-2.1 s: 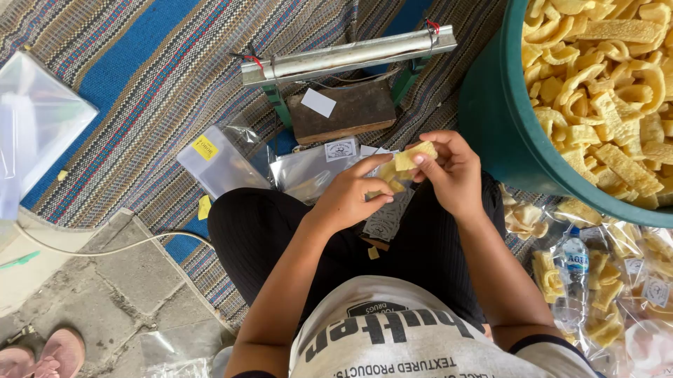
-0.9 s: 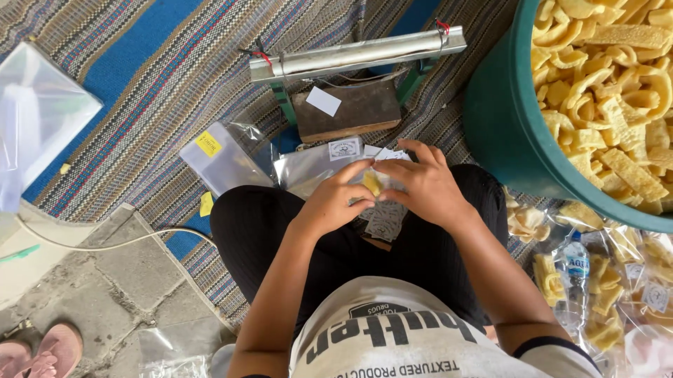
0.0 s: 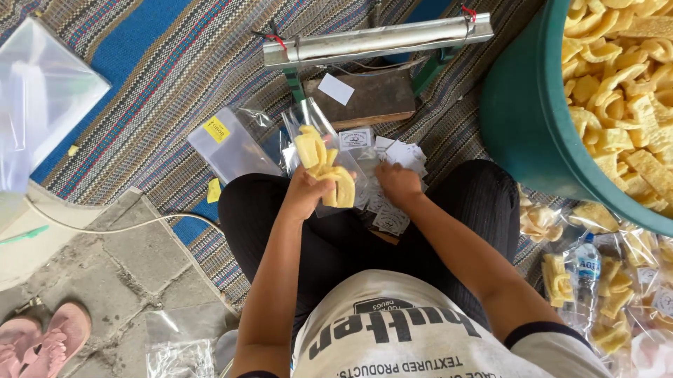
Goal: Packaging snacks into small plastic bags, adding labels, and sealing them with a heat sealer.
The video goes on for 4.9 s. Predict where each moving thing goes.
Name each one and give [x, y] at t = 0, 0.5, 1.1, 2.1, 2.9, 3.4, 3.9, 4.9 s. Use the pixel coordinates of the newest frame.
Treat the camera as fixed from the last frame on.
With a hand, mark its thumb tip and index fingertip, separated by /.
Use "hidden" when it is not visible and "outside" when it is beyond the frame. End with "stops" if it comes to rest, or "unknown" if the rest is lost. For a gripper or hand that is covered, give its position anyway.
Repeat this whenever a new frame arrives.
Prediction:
small clear plastic snack bag: [321, 160] [354, 163] [387, 183] [390, 194] [387, 193] [369, 178] [370, 172] [364, 169]
white printed paper label: hidden [401, 173] [410, 159] [394, 198] [383, 186] [358, 175] [369, 173] [358, 184]
left hand: [345, 188]/[336, 147] [366, 192]/[352, 148] [379, 208]/[380, 155] [387, 210]/[392, 167] [384, 206]/[389, 161] [361, 182]/[373, 150] [372, 194]/[374, 145] [367, 198]/[350, 145]
right hand: [386, 186]/[384, 175] [407, 180]/[406, 173] [423, 170]/[425, 165] [407, 196]/[401, 190] [589, 88]/[587, 87] [621, 52]/[622, 45] [594, 43]/[604, 41] [428, 136]/[419, 116]

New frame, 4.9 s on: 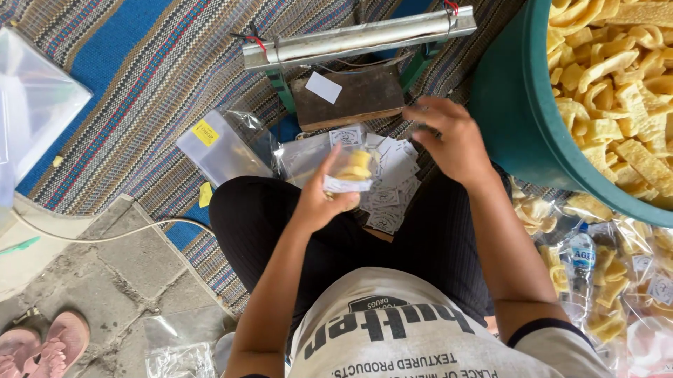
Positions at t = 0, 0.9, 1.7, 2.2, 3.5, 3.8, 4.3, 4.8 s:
small clear plastic snack bag: [352, 170] [388, 193] [376, 181] [387, 145] [394, 99] stops
white printed paper label: [347, 185] hidden hidden [387, 161] [394, 113] [394, 111] [395, 111] [390, 121]
left hand: [356, 199]/[337, 146] [355, 194]/[359, 202] [360, 169]/[365, 164] [364, 112]/[360, 119] [358, 64]/[356, 68] [358, 64]/[355, 67] [358, 62]/[356, 67] [356, 74]/[354, 78]
right hand: [414, 135]/[404, 114] [434, 178]/[427, 184] [400, 168]/[400, 165] [430, 110]/[428, 119] [434, 44]/[431, 52] [434, 42]/[432, 52] [433, 43]/[431, 51] [441, 61]/[436, 68]

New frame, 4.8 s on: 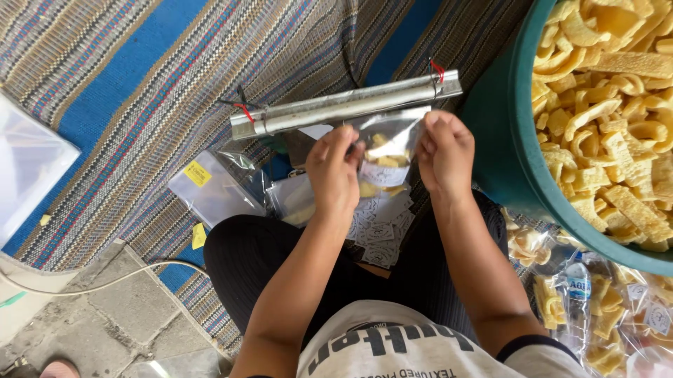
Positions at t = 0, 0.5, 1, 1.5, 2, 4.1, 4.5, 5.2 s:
small clear plastic snack bag: [386, 154] [362, 229] [367, 293] hidden hidden hidden hidden hidden
white printed paper label: [383, 173] [374, 235] [365, 299] hidden hidden hidden hidden hidden
small clear plastic snack bag: hidden hidden hidden [316, 231] [341, 207] [387, 274] [401, 271] [391, 271]
left hand: [347, 131]/[345, 132] [334, 231]/[333, 237] [326, 299]/[284, 225] [278, 244]/[267, 221] [334, 206]/[333, 201] [366, 281]/[366, 285] [389, 271]/[390, 275] [376, 275]/[375, 276]
right hand: [431, 116]/[426, 121] [413, 223]/[406, 192] [368, 307]/[358, 258] [434, 244]/[402, 185] [351, 240]/[348, 225] outside [573, 118]/[572, 81] [664, 140]/outside

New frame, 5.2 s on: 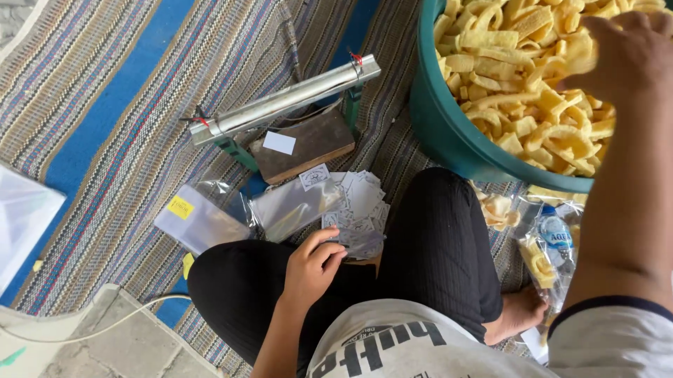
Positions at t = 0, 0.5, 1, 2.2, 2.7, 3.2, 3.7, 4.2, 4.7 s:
small clear plastic snack bag: [357, 245] [355, 238] [346, 225] [339, 204] [365, 242] [352, 231] [339, 223] [320, 215] [347, 225]
handful of yellow snack pieces: hidden [504, 85] [478, 86] [334, 201] [365, 251] [356, 246] [343, 240] [324, 230] hidden
yellow snack piece: hidden hidden hidden hidden hidden hidden [468, 62] [416, 135] [358, 213]
left hand: [342, 249]/[341, 250] [341, 250]/[339, 250] [339, 232]/[337, 230] [340, 220]/[340, 219] [362, 270]/[357, 231] [357, 266]/[357, 223] [343, 250]/[341, 214] [330, 235]/[321, 216] [348, 242]/[335, 209]
right hand: [558, 78]/[589, 21] [476, 82]/[488, 50] [468, 121]/[454, 85] [358, 215]/[331, 185] [370, 238]/[359, 224] [475, 65]/[469, 54] [475, 78]/[479, 36] [465, 96]/[456, 89] [371, 207]/[358, 208]

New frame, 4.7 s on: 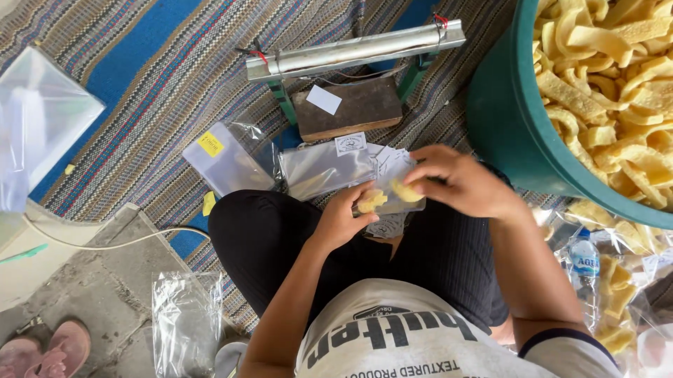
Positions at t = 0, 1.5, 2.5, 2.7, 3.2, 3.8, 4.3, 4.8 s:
small clear plastic snack bag: [381, 200] [340, 170] [361, 181] [381, 202] [376, 190] [375, 198] [382, 195] [375, 195]
yellow snack piece: [406, 190] [352, 177] [368, 183] [388, 200] hidden hidden hidden hidden
white printed paper label: hidden [387, 186] [391, 155] [427, 146] [408, 177] [395, 192] hidden hidden
left hand: [379, 217]/[373, 180] [347, 186]/[336, 171] [363, 205]/[356, 183] [374, 220]/[371, 193] [367, 206]/[363, 177] [362, 200]/[368, 179] [365, 208]/[362, 176] [362, 195]/[360, 190]
right hand: [421, 186]/[408, 184] [388, 173]/[390, 170] [411, 154]/[405, 145] [424, 149]/[426, 141] [419, 177]/[413, 170] [399, 185]/[404, 183] [415, 179]/[403, 168] [396, 193]/[392, 192]

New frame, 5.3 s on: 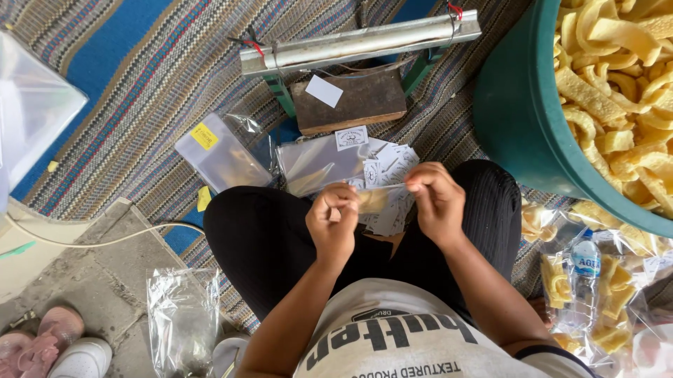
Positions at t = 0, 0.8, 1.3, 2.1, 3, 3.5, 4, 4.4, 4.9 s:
small clear plastic snack bag: [375, 198] [378, 188] [385, 122] [384, 110] [384, 142] [376, 171] [381, 221] hidden hidden
white printed paper label: hidden hidden [399, 98] [390, 85] [389, 128] [388, 155] hidden hidden hidden
small clear plastic snack bag: hidden hidden hidden hidden hidden hidden [314, 160] [326, 161] [327, 161]
left hand: [354, 200]/[351, 207] [356, 194]/[355, 190] [350, 79]/[346, 84] [350, 62]/[345, 67] [374, 134]/[375, 133] [313, 152]/[328, 144] [300, 168]/[307, 153] [346, 154]/[344, 146] [342, 168]/[341, 170]
right hand: [413, 183]/[408, 188] [396, 184]/[396, 181] [421, 66]/[419, 73] [423, 49]/[421, 57] [416, 115]/[404, 115] [372, 210]/[381, 159] [377, 227]/[378, 203] [536, 74]/[493, 22] [371, 187]/[367, 177]

